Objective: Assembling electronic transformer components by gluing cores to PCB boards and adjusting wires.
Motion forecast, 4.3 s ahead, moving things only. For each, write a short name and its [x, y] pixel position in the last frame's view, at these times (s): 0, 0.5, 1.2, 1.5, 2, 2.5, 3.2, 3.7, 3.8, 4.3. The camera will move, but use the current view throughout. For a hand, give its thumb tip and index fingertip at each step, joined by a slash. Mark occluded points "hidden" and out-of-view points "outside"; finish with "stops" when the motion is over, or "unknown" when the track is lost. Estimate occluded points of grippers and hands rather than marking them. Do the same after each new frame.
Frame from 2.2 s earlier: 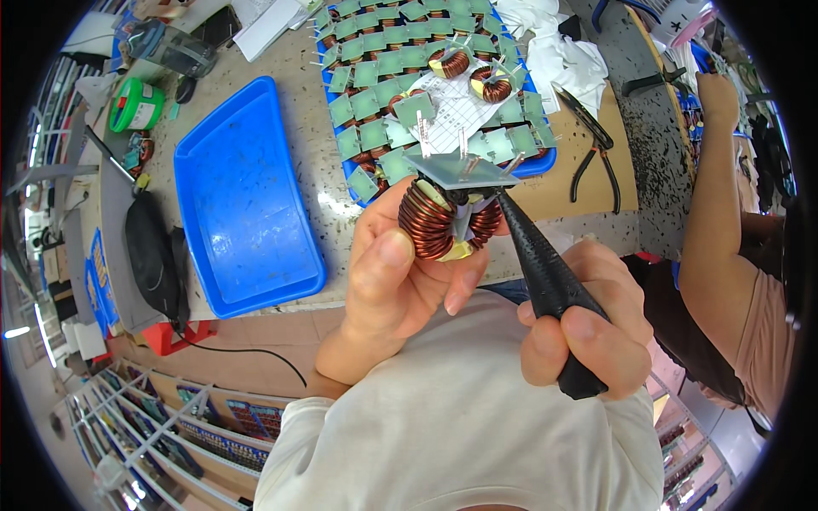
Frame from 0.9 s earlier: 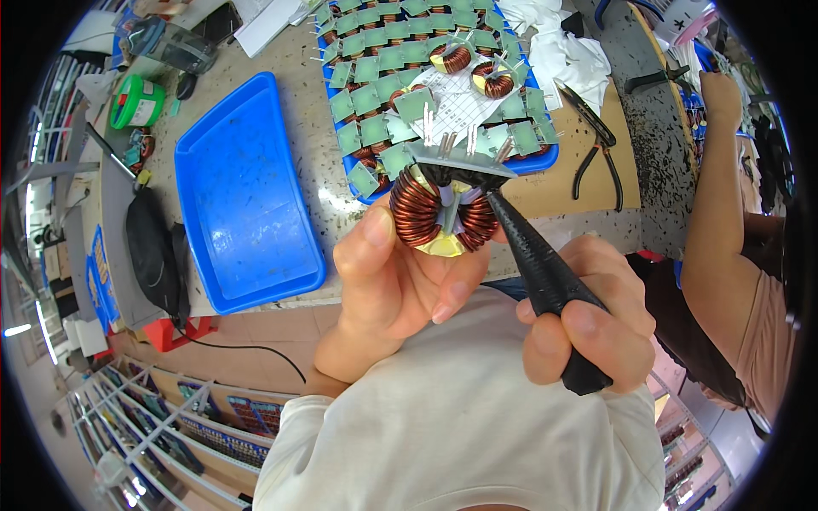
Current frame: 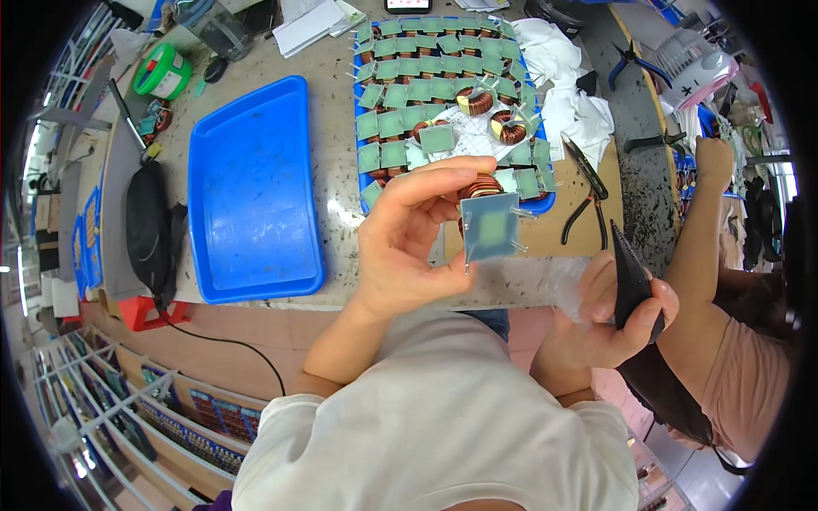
copper toroidal coil with green board: [487, 217] [487, 215] [491, 226] [491, 230] [478, 219] [475, 222] [444, 194] [213, 149] [213, 146] [205, 147]
black cone-shaped glue bag: [634, 286] [624, 291] [537, 309] [536, 307] [546, 323] [518, 321] [560, 322] [587, 287] [581, 285] [582, 281]
left hand: [478, 255]/[468, 175] [479, 255]/[469, 170] [443, 226]/[509, 203] [441, 237]/[510, 203] [423, 233]/[502, 191] [431, 246]/[495, 189] [393, 208]/[447, 169] [217, 152]/[200, 156] [216, 149]/[199, 151] [231, 135]/[199, 130]
right hand: [660, 315]/[662, 282] [648, 327]/[651, 292] [502, 335]/[556, 328] [506, 327]/[556, 326] [513, 361]/[569, 343] [490, 352]/[537, 339] [537, 359]/[590, 337] [597, 303]/[615, 280] [589, 301]/[612, 282] [582, 299]/[606, 282]

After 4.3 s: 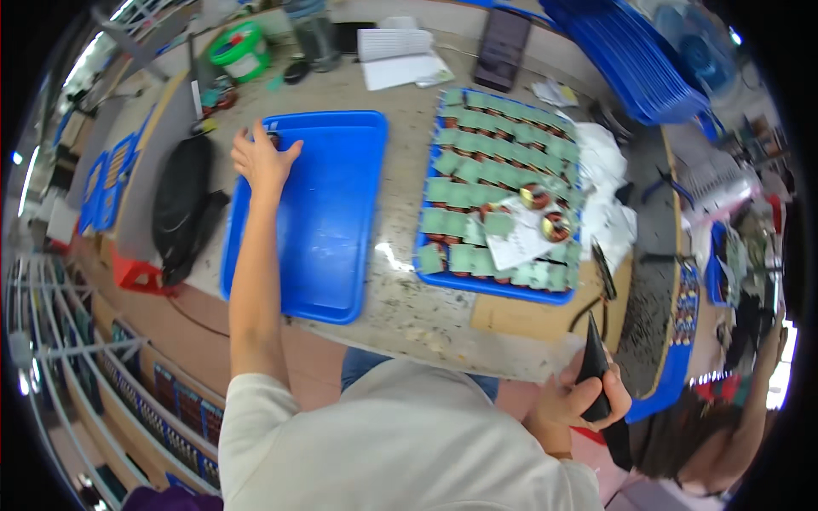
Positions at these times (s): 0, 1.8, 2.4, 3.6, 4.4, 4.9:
copper toroidal coil with green board: [272, 139] [362, 188] stops
copper toroidal coil with green board: [534, 195] [537, 327] [537, 327] [530, 331] [524, 334] [521, 333]
black cone-shaped glue bag: [594, 370] [573, 388] stops
left hand: [306, 141]/[278, 122] [541, 368]/[529, 305] [538, 370]/[529, 306] [541, 376]/[530, 311] [534, 385]/[527, 307] [532, 388]/[522, 304]
right hand: [592, 384]/[611, 374] [526, 420]/[580, 409] [526, 413]/[580, 407] [531, 406]/[584, 414] [534, 411]/[587, 416] [538, 409]/[590, 414]

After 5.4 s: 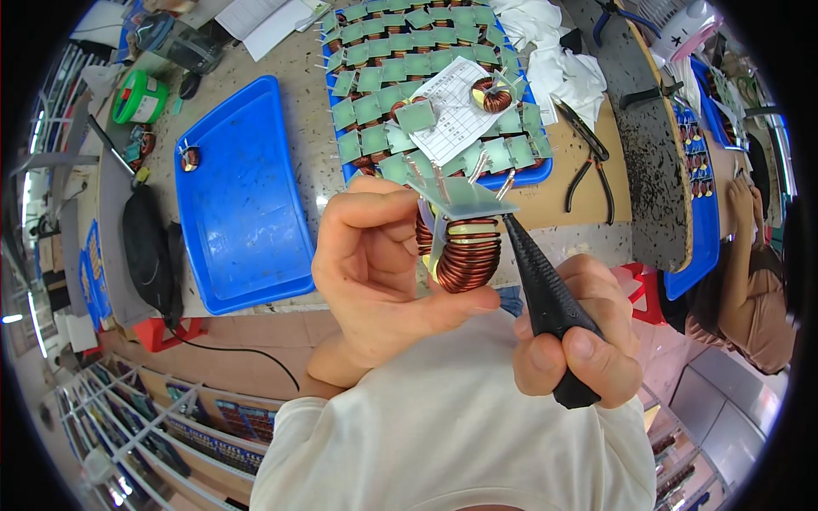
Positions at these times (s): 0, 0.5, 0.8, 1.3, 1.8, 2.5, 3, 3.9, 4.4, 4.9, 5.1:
left hand: [492, 319]/[409, 199] [486, 322]/[409, 202] [477, 329]/[419, 201] [452, 297]/[411, 190] [431, 273]/[452, 190] [430, 270]/[469, 185] [422, 267]/[473, 186] [406, 279]/[481, 192] [368, 268]/[486, 199] [333, 250]/[502, 197] [331, 253]/[502, 198]
right hand: [499, 343]/[578, 345] [497, 340]/[578, 341] [492, 343]/[576, 346] [506, 353]/[569, 353] [490, 336]/[568, 348] [491, 342]/[574, 354] [499, 337]/[574, 347] [499, 339]/[580, 348] [500, 338]/[581, 348] [510, 342]/[586, 358] [517, 342]/[586, 348]

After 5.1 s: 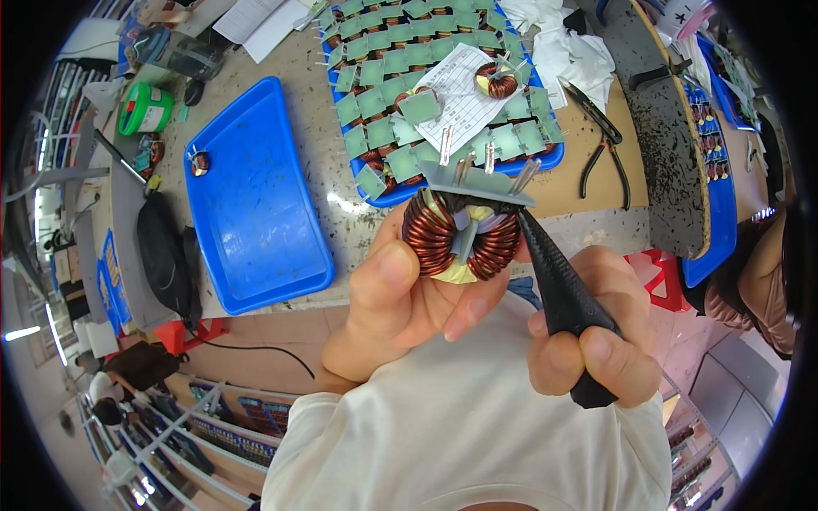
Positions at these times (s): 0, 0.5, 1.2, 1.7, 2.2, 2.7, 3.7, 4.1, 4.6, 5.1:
copper toroidal coil with green board: [463, 226] [479, 230] [497, 234] [500, 234] [475, 201] [470, 202] [470, 235] [464, 235] stops
black cone-shaped glue bag: [567, 304] [569, 303] [564, 307] [558, 317] [588, 334] [623, 309] [554, 322] stops
left hand: [329, 255]/[509, 188] [401, 271]/[510, 191] [447, 281]/[514, 191] [468, 293]/[511, 193] [447, 254]/[471, 162] [403, 203]/[424, 158] [519, 299]/[421, 221] [517, 296]/[411, 219] [502, 298]/[405, 206] [494, 319]/[417, 208]
right hand: [527, 338]/[597, 346] [537, 331]/[591, 347] [534, 343]/[569, 343] [524, 340]/[580, 367] [552, 405]/[617, 364] [621, 368]/[650, 343] [508, 368]/[580, 358] [502, 361]/[577, 354] [506, 361]/[578, 356] [502, 356]/[584, 354]

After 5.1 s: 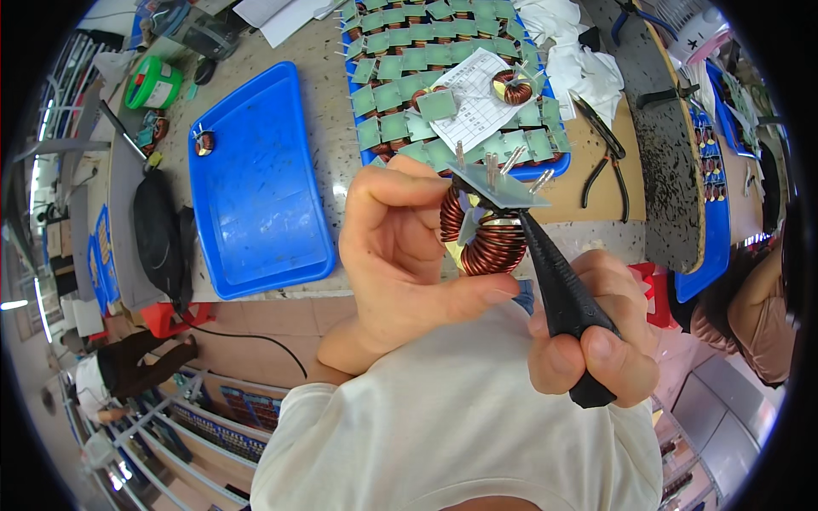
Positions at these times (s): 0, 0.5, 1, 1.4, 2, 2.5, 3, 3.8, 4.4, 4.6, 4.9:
black cone-shaped glue bag: [567, 305] [577, 302] [574, 302] [567, 300] [565, 296] [563, 288] [558, 299] [567, 310] [563, 310] stops
right hand: [519, 343]/[601, 338] [535, 340]/[607, 332] [529, 338]/[606, 334] [525, 335]/[599, 329] [510, 331]/[591, 328] [515, 323]/[595, 323] [514, 325]/[588, 331] [521, 346]/[597, 348] [514, 340]/[595, 348] [514, 331]/[597, 342] [515, 338]/[593, 342]

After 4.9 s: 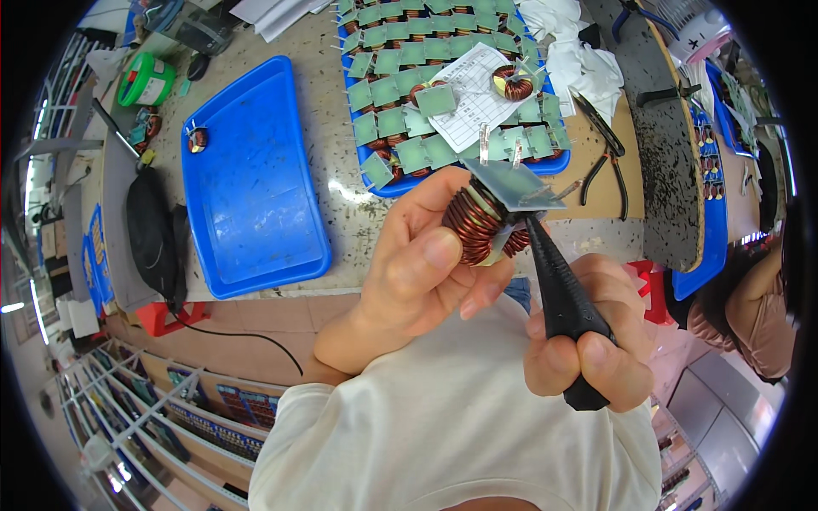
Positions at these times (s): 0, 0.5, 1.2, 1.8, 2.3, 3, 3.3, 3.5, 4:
copper toroidal coil with green board: [493, 216] [494, 219] [497, 217] [497, 210] [510, 200] [518, 208] [518, 209] [519, 211] [522, 216]
black cone-shaped glue bag: [567, 309] [576, 311] [589, 307] [587, 297] [599, 279] [607, 277] [598, 287] [596, 293] [592, 291]
left hand: [435, 239]/[501, 184] [435, 249]/[501, 176] [426, 217]/[529, 188] [391, 161]/[540, 197] [438, 179]/[537, 177] [449, 191]/[548, 188] [453, 194]/[548, 194] [462, 203]/[548, 189] [471, 214]/[541, 187]
right hand: [520, 342]/[600, 348] [524, 341]/[609, 352] [526, 338]/[617, 344] [543, 336]/[621, 328] [556, 314]/[631, 308] [561, 311]/[639, 306] [551, 334]/[621, 318] [546, 342]/[617, 321] [542, 345]/[619, 328]

